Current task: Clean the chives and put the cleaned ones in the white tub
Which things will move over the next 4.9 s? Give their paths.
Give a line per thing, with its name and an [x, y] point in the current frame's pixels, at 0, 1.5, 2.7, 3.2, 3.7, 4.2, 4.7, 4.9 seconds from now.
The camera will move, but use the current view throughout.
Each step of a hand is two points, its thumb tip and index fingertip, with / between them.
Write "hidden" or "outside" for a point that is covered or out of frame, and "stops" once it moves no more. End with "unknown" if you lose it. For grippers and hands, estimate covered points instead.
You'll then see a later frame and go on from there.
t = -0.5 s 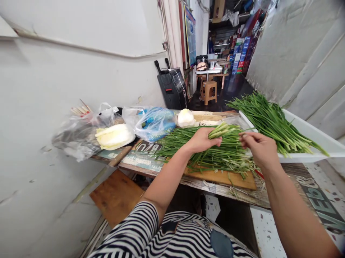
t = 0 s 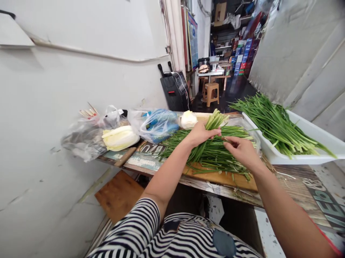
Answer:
handful of green chives: [203, 136] [155, 63] [282, 136] hidden hidden hidden hidden hidden
left hand: [224, 131]/[219, 131] [151, 3]/[160, 29] [296, 147]/[304, 148] [295, 140]/[318, 123] [305, 143]/[299, 148] [202, 163]/[204, 161] [198, 160]/[201, 156] [209, 164]/[216, 145]
right hand: [222, 142]/[220, 141] [219, 158]/[217, 146] unknown

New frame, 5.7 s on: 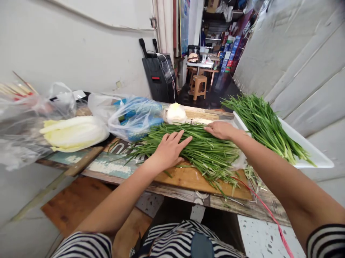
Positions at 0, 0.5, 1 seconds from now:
left hand: [181, 157]/[190, 138] [212, 171]/[220, 145] [227, 165]/[236, 151]
right hand: [205, 127]/[209, 128] [234, 150]/[232, 152] [247, 163]/[243, 159]

